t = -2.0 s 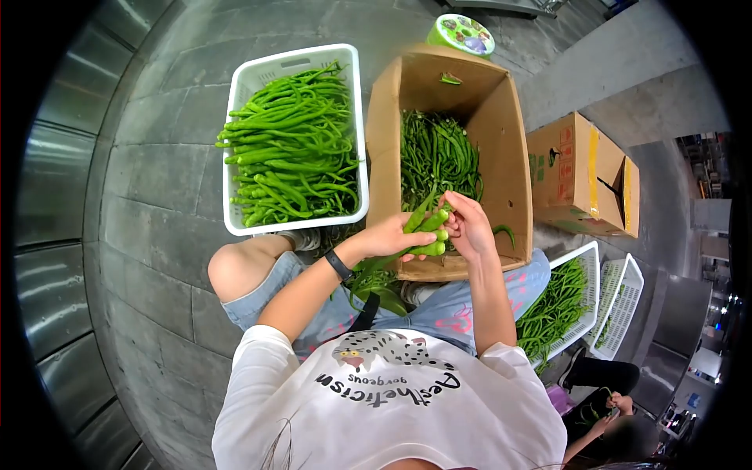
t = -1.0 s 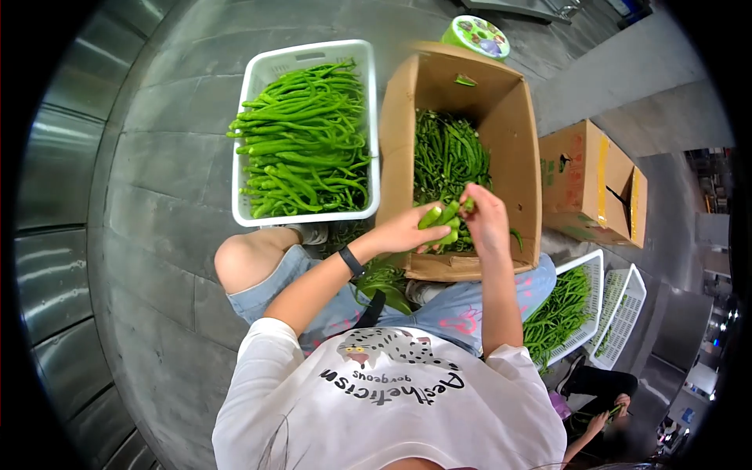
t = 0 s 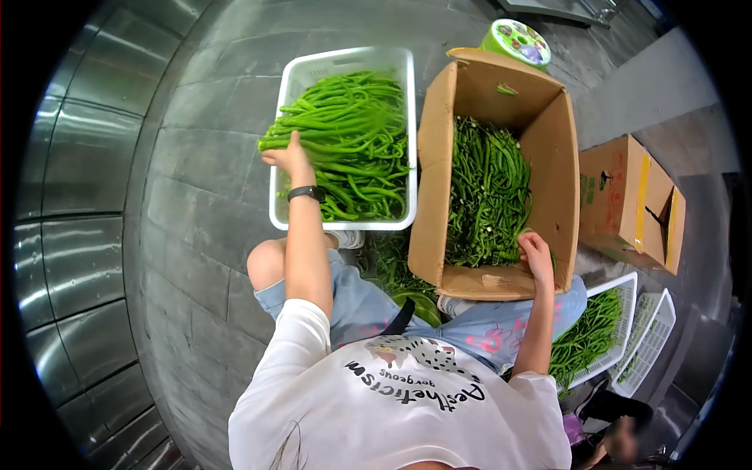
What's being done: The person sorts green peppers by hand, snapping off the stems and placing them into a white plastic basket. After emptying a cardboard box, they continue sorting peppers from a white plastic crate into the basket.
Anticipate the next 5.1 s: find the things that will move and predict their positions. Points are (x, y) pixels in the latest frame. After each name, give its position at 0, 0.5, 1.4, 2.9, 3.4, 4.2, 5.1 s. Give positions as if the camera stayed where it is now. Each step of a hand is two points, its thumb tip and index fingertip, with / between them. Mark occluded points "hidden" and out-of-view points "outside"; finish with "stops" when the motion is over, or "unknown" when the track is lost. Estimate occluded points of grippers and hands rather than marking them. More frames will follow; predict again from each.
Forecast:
bunch of green peppers: hidden hidden hidden (499, 218) (508, 229) (513, 246) (477, 218)
left hand: (296, 130)/(262, 152) (399, 157)/(409, 125) (411, 170)/(427, 150) (527, 227)/(523, 192) (532, 251)/(531, 207) (529, 273)/(537, 238) (496, 227)/(494, 196)
right hand: (521, 236)/(519, 240) (479, 198)/(483, 195) (447, 197)/(448, 196) (532, 195)/(526, 207) (552, 191)/(542, 198) (543, 188)/(532, 201) (508, 227)/(510, 221)

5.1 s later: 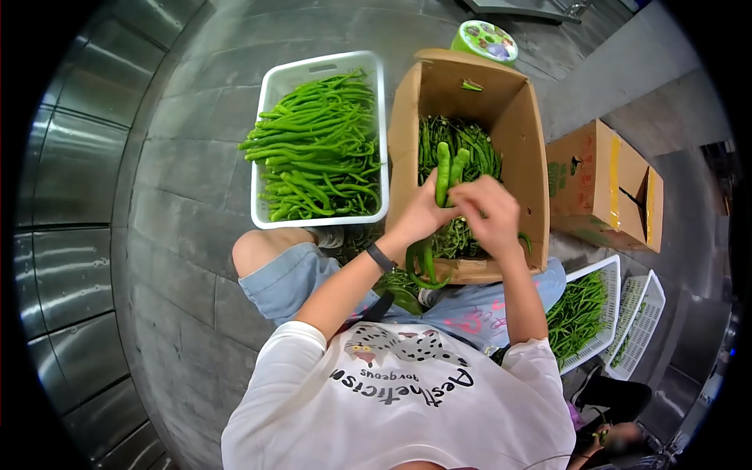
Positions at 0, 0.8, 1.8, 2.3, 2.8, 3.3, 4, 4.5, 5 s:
bunch of green peppers: (439, 197) (290, 142) hidden hidden hidden hidden hidden hidden hidden
pair of long green peppers: hidden hidden (451, 201) (503, 196) (490, 161) (488, 177) (455, 174) (453, 171) (424, 168)
left hand: (459, 205)/(454, 176) (283, 124)/(241, 147) (340, 114)/(328, 79) (450, 172)/(464, 184) (466, 181)/(462, 160) (458, 180)/(460, 172) (451, 145)/(460, 143) (459, 149)/(465, 147) (405, 126)/(411, 125)
right hand: (463, 196)/(464, 190) (498, 238)/(497, 228) (450, 207)/(452, 201) (488, 203)/(487, 199) (484, 163)/(479, 157) (484, 169)/(473, 181) (471, 189)/(479, 172) (476, 134)/(474, 149) (465, 200)/(462, 202)

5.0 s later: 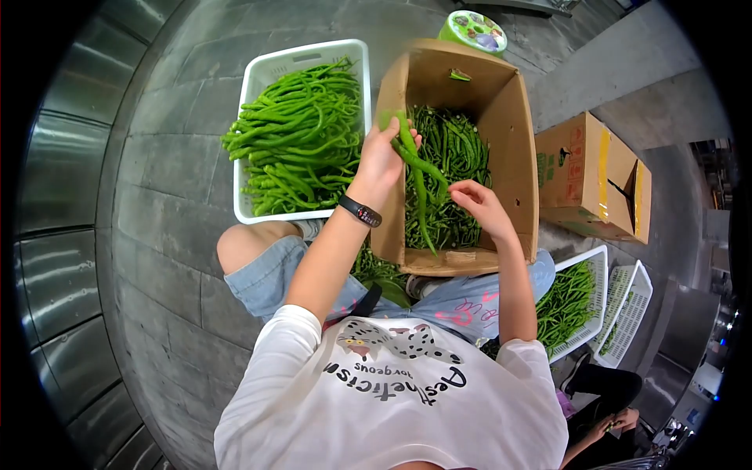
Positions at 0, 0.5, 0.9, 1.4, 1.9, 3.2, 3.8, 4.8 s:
pair of long green peppers: (414, 160) (407, 164) (383, 177) (286, 127) (282, 59) hidden hidden hidden
pair of long green peppers: hidden hidden hidden hidden hidden (437, 161) (445, 191) (424, 169)
left hand: (394, 117)/(400, 115) (375, 132)/(381, 131) (370, 139)/(376, 134) (236, 114)/(248, 109) (251, 60)/(256, 58) (369, 178)/(375, 169) (419, 163)/(429, 169) (434, 175)/(439, 168)
right hand: (455, 192)/(453, 194) (449, 191)/(441, 192) (426, 218)/(432, 225) (482, 197)/(477, 197) (475, 220)/(472, 215) (445, 162)/(436, 159) (447, 220)/(445, 206) (459, 162)/(451, 154)

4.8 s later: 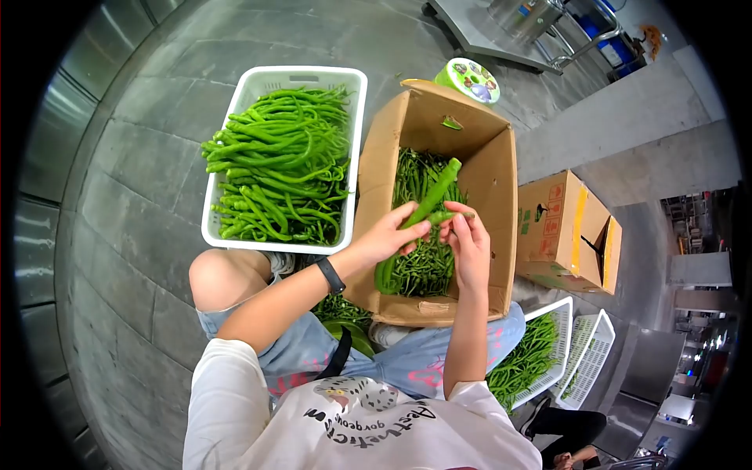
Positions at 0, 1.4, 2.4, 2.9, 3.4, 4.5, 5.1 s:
pair of long green peppers: (418, 219) (361, 199) (316, 101) hidden hidden hidden hidden
bunch of long green peppers: hidden hidden hidden hidden (454, 179) (448, 229) (437, 218)
left hand: (429, 226)/(432, 219) (360, 175)/(373, 161) (301, 81)/(291, 83) (336, 182)/(335, 166) (340, 178)/(342, 168) (443, 210)/(443, 213) (452, 215)/(453, 210)
right hand: (457, 215)/(448, 206) (382, 246)/(384, 228) (442, 210)/(447, 207) (443, 197)/(460, 190) (452, 190)/(465, 185) (456, 245)/(457, 242) (456, 235)/(451, 231)

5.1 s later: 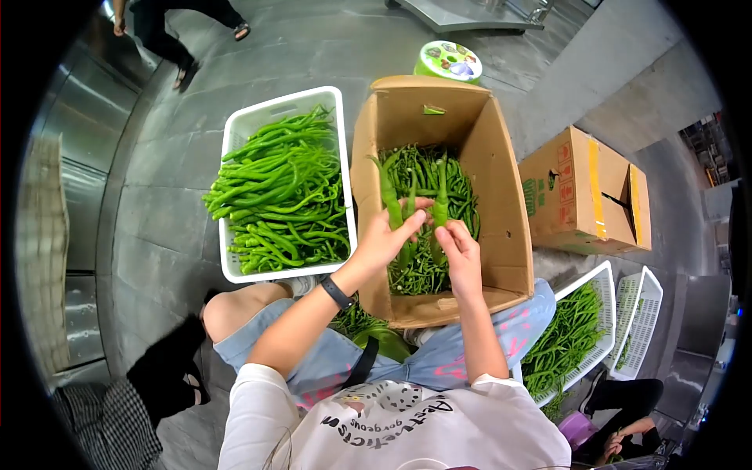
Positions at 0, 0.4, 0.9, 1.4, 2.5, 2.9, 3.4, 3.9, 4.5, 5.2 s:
bunch of long green peppers: (414, 219) (392, 249) (378, 257) (388, 261) (370, 263) (385, 272) (373, 268) (184, 255) (224, 243) (266, 252)
left hand: (422, 213)/(428, 206) (409, 255)/(409, 244) (392, 254)/(401, 248) (410, 272)/(417, 259) (379, 247)/(395, 240) (413, 271)/(410, 275) (388, 270)/(399, 269) (122, 236)/(131, 227) (188, 212)/(202, 213) (268, 229)/(263, 226)
right hand: (440, 230)/(435, 227) (419, 229)/(418, 225) (432, 228)/(424, 244) (409, 235)/(403, 239) (441, 249)/(443, 240) (386, 242)/(391, 229) (428, 203)/(418, 218) (480, 368)/(480, 364) (352, 317)/(355, 307) (292, 278)/(296, 258)

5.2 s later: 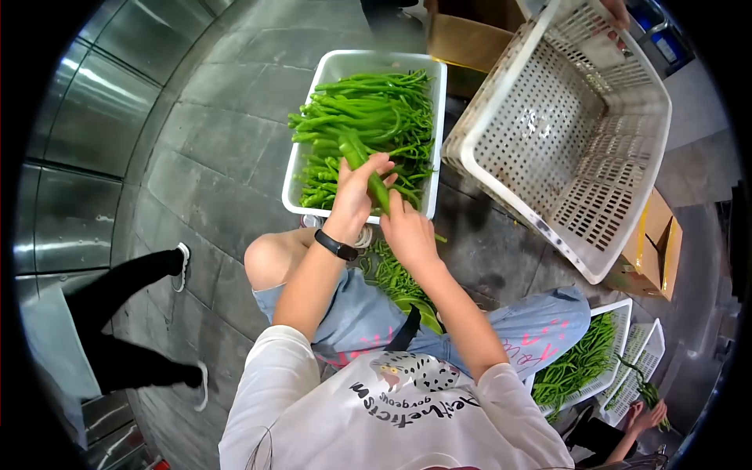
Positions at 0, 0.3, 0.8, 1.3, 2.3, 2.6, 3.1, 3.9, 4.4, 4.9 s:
bunch of long green peppers: (371, 179) (329, 173) (344, 184) (357, 195) (355, 195) hidden hidden hidden hidden hidden
worn off-white perforated crate: (564, 135) (564, 135) (564, 135) (564, 135) (564, 135) (560, 186) (578, 204) (600, 277) (577, 248) (577, 248)
left hand: (382, 155)/(373, 153) (301, 138)/(305, 145) (324, 149)/(327, 153) (340, 171)/(345, 167) (358, 175)/(334, 156) (365, 162)/(336, 136) (490, 261)/(499, 234) (404, 222)/(407, 209) (443, 240)/(446, 235) (451, 247)/(455, 244)
right hand: (384, 215)/(395, 195) (432, 242)/(437, 225) (511, 262)/(511, 257) (399, 232)/(404, 207) (440, 237)/(443, 218) (542, 269)/(546, 259) (522, 272)/(532, 256) (602, 283)/(600, 277) (599, 292)/(603, 286) (578, 288)/(576, 275)

